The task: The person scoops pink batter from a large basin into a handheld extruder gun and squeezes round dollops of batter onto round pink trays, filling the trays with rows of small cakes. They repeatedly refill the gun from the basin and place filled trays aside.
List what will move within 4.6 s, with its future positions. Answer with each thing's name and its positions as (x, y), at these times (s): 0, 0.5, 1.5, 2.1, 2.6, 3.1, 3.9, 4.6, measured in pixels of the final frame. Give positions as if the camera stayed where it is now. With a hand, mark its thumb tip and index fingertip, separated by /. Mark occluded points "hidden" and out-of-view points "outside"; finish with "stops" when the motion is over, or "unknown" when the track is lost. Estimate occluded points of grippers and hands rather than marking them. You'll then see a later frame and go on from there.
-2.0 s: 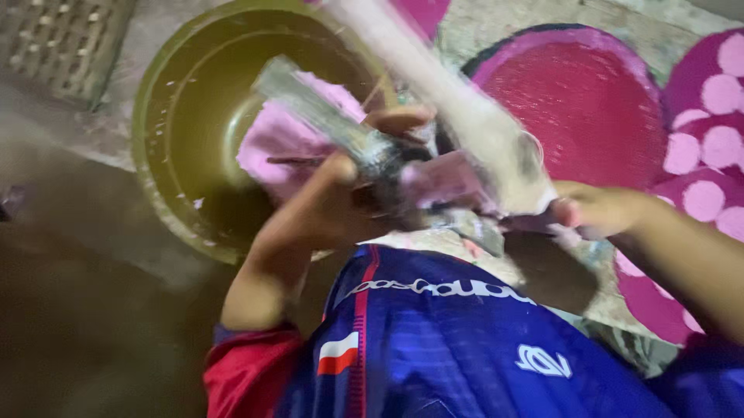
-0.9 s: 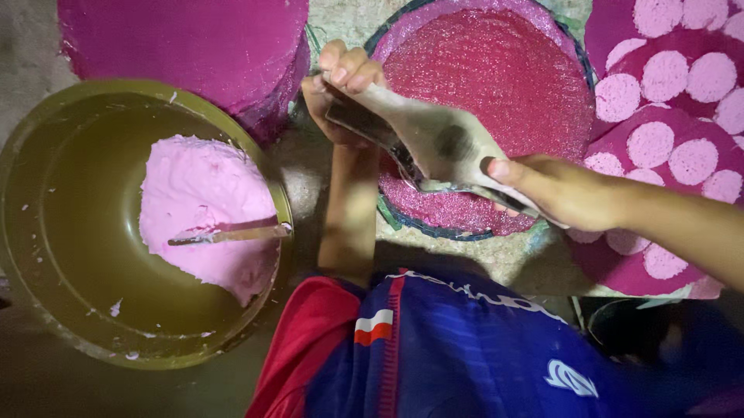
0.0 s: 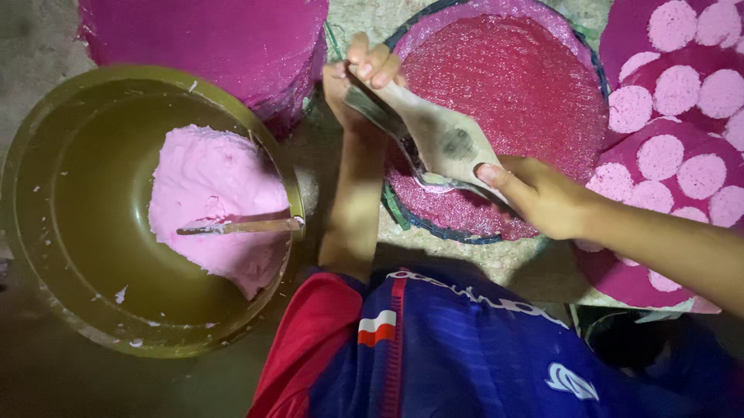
wooden dough press with brass nozzle: (448, 146) (465, 138) (625, 188) (659, 186) (629, 168) (554, 178) (520, 156) (508, 152)
thin white ring mold: (437, 170) (437, 170) (443, 170) (500, 193) (495, 187) stops
left hand: (344, 70)/(351, 69) (366, 57)/(376, 53) (445, 192)/(414, 141) (492, 223)/(488, 162) (483, 186)/(478, 162) (439, 75)/(477, 99) (414, 72)/(432, 98) (403, 71)/(426, 97)
right hand: (484, 170)/(476, 187) (501, 161)/(503, 192) (651, 279)/(589, 218) (682, 271)/(628, 196) (678, 246)/(599, 196) (599, 190)/(577, 228) (555, 183)/(557, 179) (547, 172)/(552, 184)

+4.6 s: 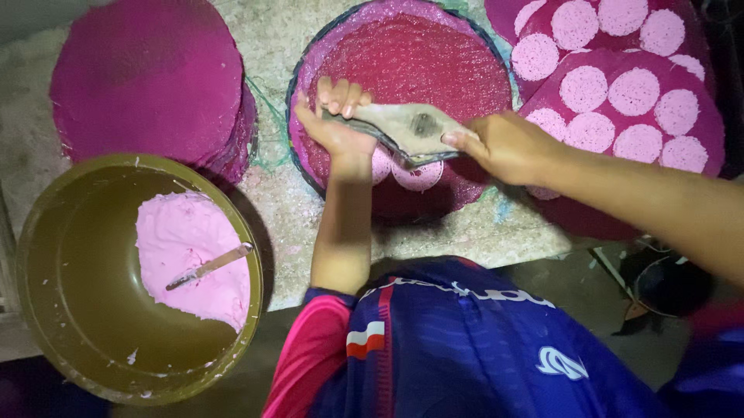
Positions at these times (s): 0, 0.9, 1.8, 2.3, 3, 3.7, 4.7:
wooden dough press with brass nozzle: (416, 130) (565, 107) (628, 124) (426, 335) (167, 357) (129, 322) (129, 328)
thin white ring mold: (417, 166) (418, 166) (466, 105) (453, 92) stops
narrow spatula knife: (209, 266) (209, 266) (209, 266) (209, 266) (209, 266) (208, 246) (179, 271)
left hand: (301, 91)/(327, 106) (417, 192)/(420, 122) (495, 143)/(513, 38) (401, 312)/(418, 296) (201, 339)/(206, 314) (159, 315)/(145, 314) (146, 316)/(79, 301)
right hand: (449, 135)/(472, 146) (598, 157)/(538, 146) (609, 191)/(590, 166) (523, 372)/(495, 310) (200, 306)/(177, 310) (212, 258)/(213, 251) (175, 273)/(189, 258)

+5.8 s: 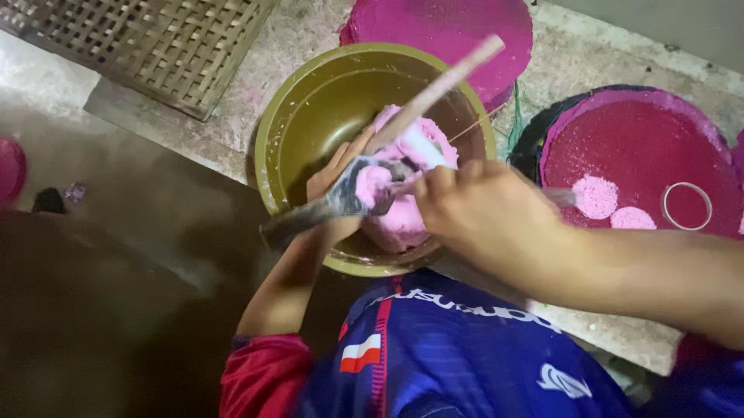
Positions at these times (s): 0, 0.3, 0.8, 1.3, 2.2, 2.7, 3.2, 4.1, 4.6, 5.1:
wooden dough press with brass nozzle: (372, 174) (326, 154) (329, 143) (321, 140) (529, 244) (634, 307) outside outside outside (665, 254)
thin white ring mold: (686, 207) (686, 207) (686, 207) (686, 207) (686, 207) (686, 207) outside (647, 156) (672, 198) (672, 198)
narrow spatula knife: (448, 186) (450, 171) (415, 160) (447, 146) (427, 195) (419, 216) stops
round dark-rimmed tray with red mesh liner: (634, 183) (634, 183) (634, 183) (634, 183) (634, 183) (634, 183) (634, 183) (634, 183) (641, 191) (664, 181)
left hand: (374, 181)/(367, 132) (356, 165)/(328, 122) (355, 159)/(329, 127) (332, 180)/(339, 158) (497, 278)/(513, 251) (614, 316)/(620, 300) (714, 232)/(743, 204) (575, 148)/(562, 144) (550, 193)/(551, 191) (598, 158)/(636, 146)
right hand: (452, 210)/(451, 190) (482, 196)/(473, 173) (428, 188)/(413, 168) (469, 164)/(451, 140) (663, 195)/(561, 143) (684, 331)/(694, 320) outside/(743, 303) outside outside/(743, 281) (743, 292)/(645, 298)

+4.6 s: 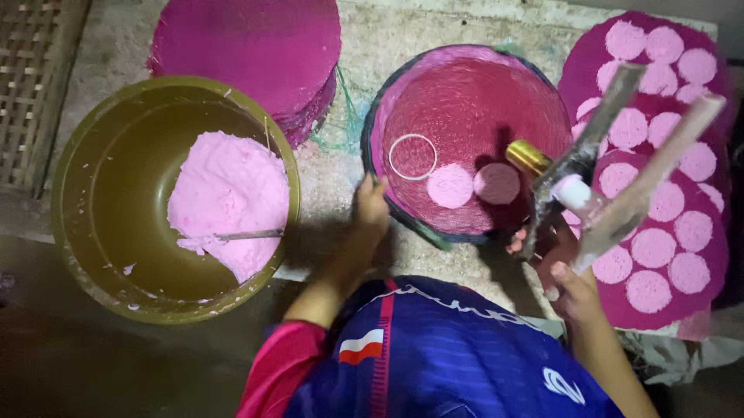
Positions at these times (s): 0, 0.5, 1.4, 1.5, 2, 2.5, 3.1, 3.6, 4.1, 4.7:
wooden dough press with brass nozzle: (578, 197) (446, 217) (430, 168) (435, 163) (410, 160) (426, 154) (488, 145) (545, 154) (498, 146) (402, 114)
thin white ring mold: (413, 157) (413, 157) (413, 157) (413, 157) (413, 157) (413, 157) (405, 178) (412, 161) (404, 137) (404, 139)
round dark-rimmed tray with red mesh liner: (467, 144) (451, 142) stops
left hand: (385, 171)/(388, 168) (333, 149)/(392, 118) (347, 122)/(355, 123) (355, 118)/(363, 119) (324, 108)/(338, 114) (344, 102)/(355, 106) (418, 217)/(397, 151) (417, 200)/(400, 132) (412, 133)/(387, 90) (304, 71)/(329, 87)
right hand: (555, 268)/(539, 217) (519, 234)/(471, 254) (457, 181)/(481, 225) (459, 177)/(482, 211) (437, 181)/(448, 202) (452, 174)/(463, 194) (535, 191)/(488, 175) (583, 202)/(530, 179) (534, 179)/(499, 201) (425, 120)/(441, 138)

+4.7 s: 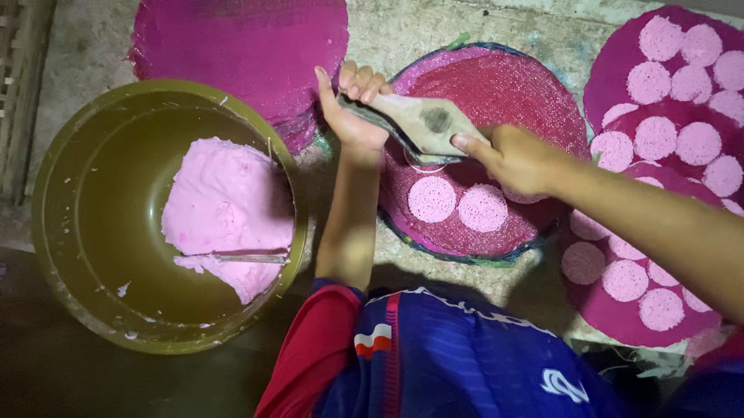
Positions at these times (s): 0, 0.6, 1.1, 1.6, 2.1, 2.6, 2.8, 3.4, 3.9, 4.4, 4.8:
wooden dough press with brass nozzle: (428, 125) (428, 114) (438, 107) (449, 107) (490, 93) (509, 133) (521, 138) (561, 162) (558, 162) (570, 168) (574, 170)
left hand: (317, 72)/(346, 92) (321, 53)/(347, 78) (339, 56)/(359, 75) (353, 64)/(391, 62) (398, 161)/(396, 146) (403, 167)/(398, 155) (397, 162)/(393, 158) (397, 160)/(396, 148) (398, 151)/(401, 148) (399, 168)/(419, 138) (435, 170)/(404, 112)
right hand: (457, 137)/(468, 150) (455, 131)/(472, 130) (468, 121)/(491, 131) (481, 123)/(489, 130) (515, 121)/(499, 128) (537, 173)/(502, 173) (548, 180)/(508, 180) (580, 201)/(536, 198) (574, 205)/(532, 201) (587, 209)/(540, 210) (590, 212)/(545, 211)

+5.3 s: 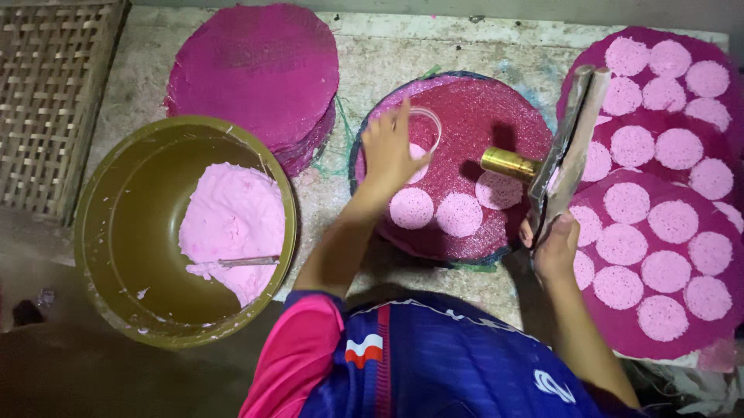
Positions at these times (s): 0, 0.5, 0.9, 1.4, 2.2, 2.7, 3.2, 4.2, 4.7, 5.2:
wooden dough press with brass nozzle: (556, 172) (419, 350) outside (207, 269) (137, 268) (144, 259) (230, 241) (136, 218) (144, 216) (135, 244)
thin white ring mold: (417, 131) (433, 109) stops
narrow spatula knife: (242, 261) (242, 261) (242, 261) (241, 238) (240, 202) (277, 235) (231, 256) (220, 247) (237, 220) (195, 245)
left hand: (434, 160)/(406, 96) (436, 318)/(444, 315) outside/(320, 409) (252, 304)/(257, 290) (156, 257)/(141, 249) (175, 253)/(137, 236) (245, 251)/(243, 234) (164, 216)/(128, 195) (157, 216)/(91, 196) (125, 247)/(136, 226)
right hand: (571, 216)/(532, 213) (494, 329)/(496, 311) outside/(429, 417) (225, 194)/(170, 201) (247, 228)/(253, 217) (296, 234)/(287, 227) (250, 264)/(223, 253) (243, 255)/(214, 236) (253, 225)/(249, 214) (211, 266)/(201, 250)

